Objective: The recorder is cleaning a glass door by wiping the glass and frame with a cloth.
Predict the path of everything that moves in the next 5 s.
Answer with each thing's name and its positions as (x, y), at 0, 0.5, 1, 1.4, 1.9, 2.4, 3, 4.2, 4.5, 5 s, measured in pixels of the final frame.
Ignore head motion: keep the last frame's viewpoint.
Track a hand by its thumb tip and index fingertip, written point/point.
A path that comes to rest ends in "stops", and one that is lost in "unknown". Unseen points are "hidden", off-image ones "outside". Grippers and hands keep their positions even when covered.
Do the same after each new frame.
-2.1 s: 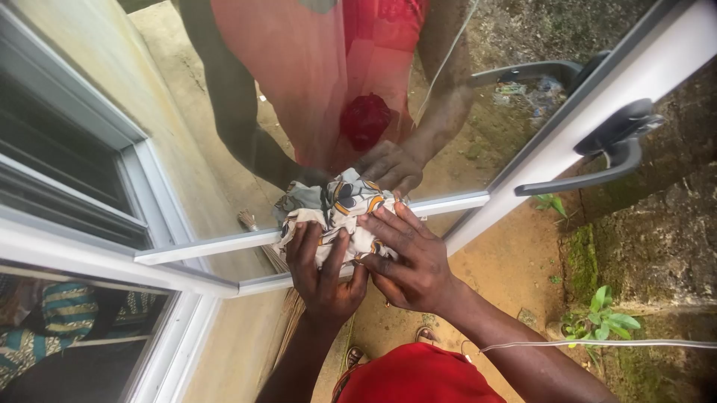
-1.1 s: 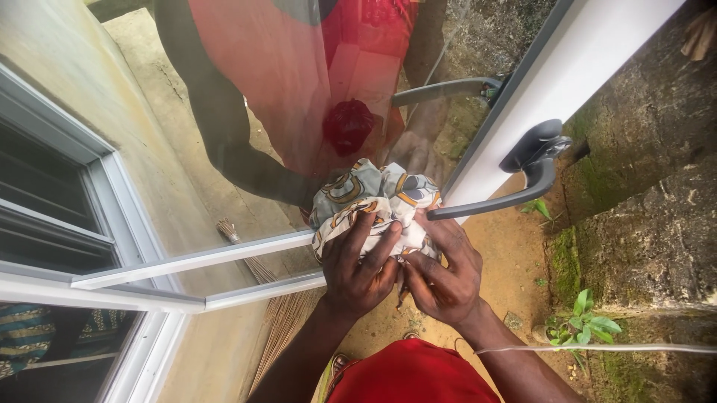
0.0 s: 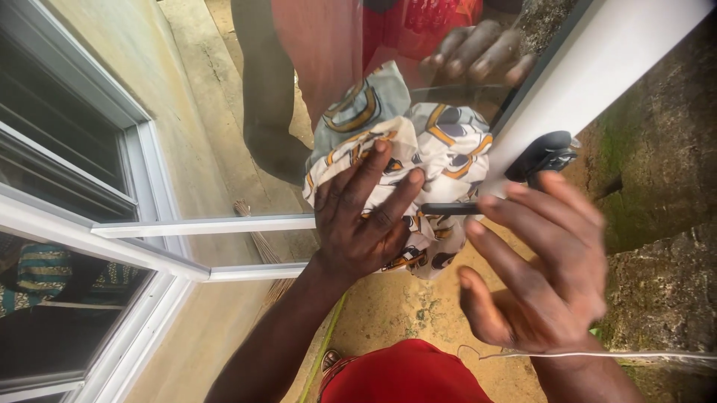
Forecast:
white cloth with orange and navy pattern: (406, 174) (406, 127) (414, 81) (411, 67) (387, 61) (348, 48) (292, 34) (108, 40) (88, 56) (141, 124)
left hand: (398, 203)/(416, 172) (393, 159)/(419, 134) (387, 104)/(423, 65) (392, 89)/(421, 22) (349, 95)/(374, 31) (364, 170)/(318, 47) (260, 115)/(245, 31) (123, 115)/outside (88, 118)/outside (136, 176)/(39, 133)
right hand: (460, 263)/(469, 230) (418, 261)/(434, 219) (388, 281)/(419, 177) (374, 271)/(409, 154) (367, 255)/(388, 132) (344, 228)/(356, 126) (305, 204)/(301, 119) (158, 189)/(101, 107) (147, 212)/(96, 137) (156, 246)/(120, 184)

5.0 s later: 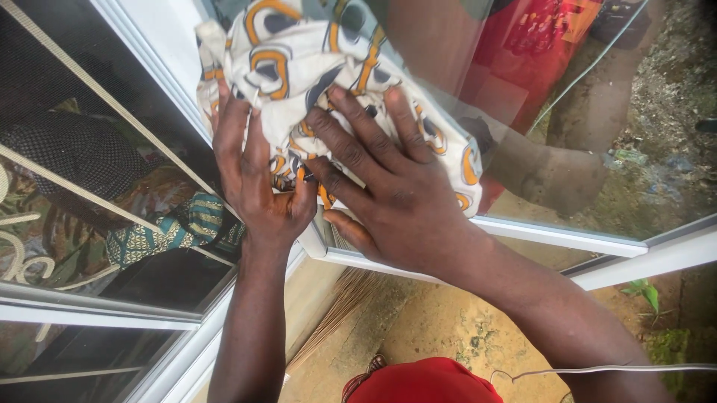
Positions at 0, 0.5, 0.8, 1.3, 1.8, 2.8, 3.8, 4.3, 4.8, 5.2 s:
white cloth with orange and navy pattern: (330, 118) (342, 176) (343, 191) (352, 210) (387, 227) (470, 245) (524, 235) (544, 211) (586, 193) (633, 148)
left hand: (305, 158)/(263, 114) (326, 204)/(279, 176) (333, 219)/(289, 191) (341, 229)/(310, 209) (377, 248)/(350, 224) (462, 272)/(451, 242) (507, 261)/(531, 235) (539, 272)/(532, 227) (576, 244)/(585, 191) (620, 209)/(639, 151)
right hand: (320, 217)/(310, 161) (334, 247)/(329, 212) (345, 258)/(335, 224) (358, 277)/(346, 243) (396, 295)/(389, 260) (482, 320)/(480, 286) (514, 305)/(534, 276) (542, 297)/(554, 256) (633, 313)/(632, 282) (710, 320)/(711, 280)

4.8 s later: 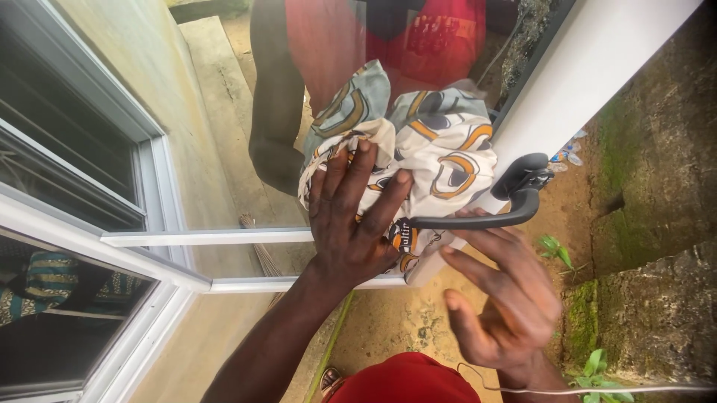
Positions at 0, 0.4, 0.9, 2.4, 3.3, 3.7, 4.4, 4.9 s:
white cloth with orange and navy pattern: (406, 174) (410, 129) (419, 78) (250, 63) (107, 79) (70, 93) (101, 146) (138, 192)
left hand: (408, 224)/(402, 172) (417, 188)/(411, 132) (397, 131)/(429, 70) (285, 124)/(189, 38) (152, 119)/(7, 54) (150, 131)/outside (161, 180)/(51, 154) (178, 219)/(98, 203)
right hand: (445, 283)/(446, 253) (480, 282)/(489, 241) (396, 239)/(451, 127) (262, 223)/(254, 93) (150, 210)/(96, 89) (139, 223)/(64, 115) (150, 257)/(97, 186) (175, 292)/(137, 231)

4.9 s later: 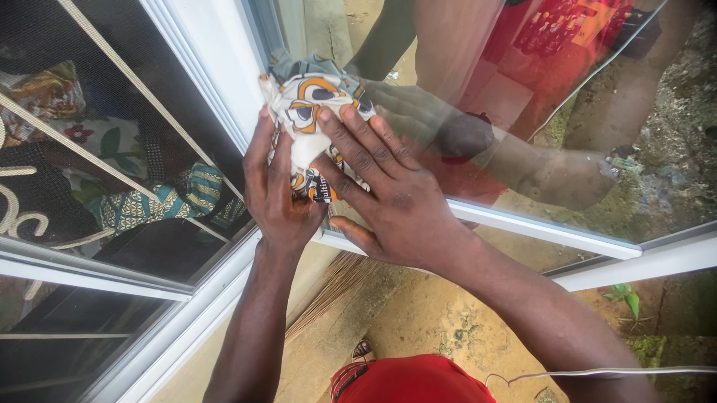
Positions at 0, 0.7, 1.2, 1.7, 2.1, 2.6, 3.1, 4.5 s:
white cloth with orange and navy pattern: (319, 125) (327, 168) (356, 192) (399, 209) (434, 221) (468, 224) (504, 218) (538, 139)
left hand: (325, 161)/(288, 125) (328, 199)/(305, 168) (356, 214)/(337, 187) (402, 244)/(380, 208) (444, 275)/(426, 222) (480, 269)/(472, 229) (504, 247)/(515, 218) (551, 201)/(553, 138)
right hand: (327, 223)/(316, 159) (340, 250)/(331, 196) (363, 265)/(360, 214) (391, 285)/(406, 234) (426, 294)/(444, 252) (461, 295)/(482, 263) (486, 311)/(503, 281) (525, 304)/(527, 274)

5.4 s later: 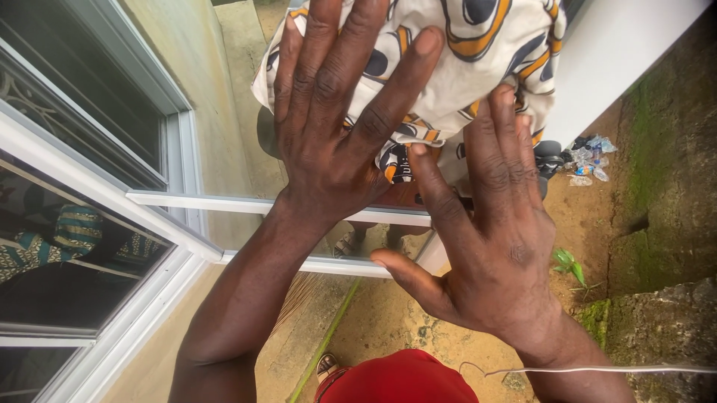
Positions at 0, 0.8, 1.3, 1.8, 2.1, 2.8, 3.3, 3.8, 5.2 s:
white cloth with orange and navy pattern: (426, 67) (363, 52) (329, 79) (340, 118) (340, 105) (277, 49) (211, 32) (185, 41) (240, 188)
left hand: (453, 172)/(423, 59) (361, 120)/(318, 35) (345, 130)/(278, 78) (356, 169)/(308, 127) (352, 158)/(307, 116) (287, 106)/(204, 25) (195, 73)/outside (194, 80)/outside (230, 222)/(184, 194)
right hand: (371, 258)/(414, 149) (312, 239)/(333, 120) (296, 243)/(306, 154) (320, 254)/(330, 190) (314, 247)/(322, 178) (260, 202)/(255, 113) (204, 177)/(181, 79) (181, 169)/(127, 74) (256, 263)/(222, 223)

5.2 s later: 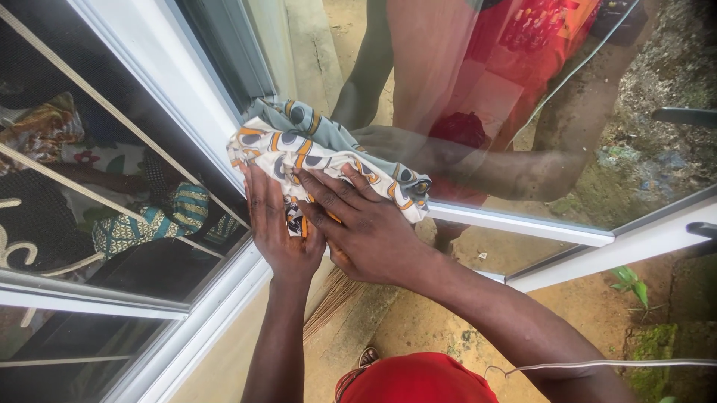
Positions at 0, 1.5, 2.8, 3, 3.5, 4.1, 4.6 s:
white cloth with orange and navy pattern: (323, 170) (428, 228) (505, 254) (501, 254) (470, 249) (445, 243) (431, 240)
left hand: (308, 202)/(272, 172) (417, 254)/(404, 227) (502, 286)/(510, 260) (497, 286)/(506, 261) (479, 284)/(485, 261) (451, 276)/(444, 251) (439, 273)/(431, 248)
right hand: (334, 243)/(306, 202) (435, 289)/(429, 257) (513, 306)/(519, 288) (513, 306)/(515, 286) (495, 311)/(493, 284) (471, 309)/(463, 274) (458, 307)/(448, 271)

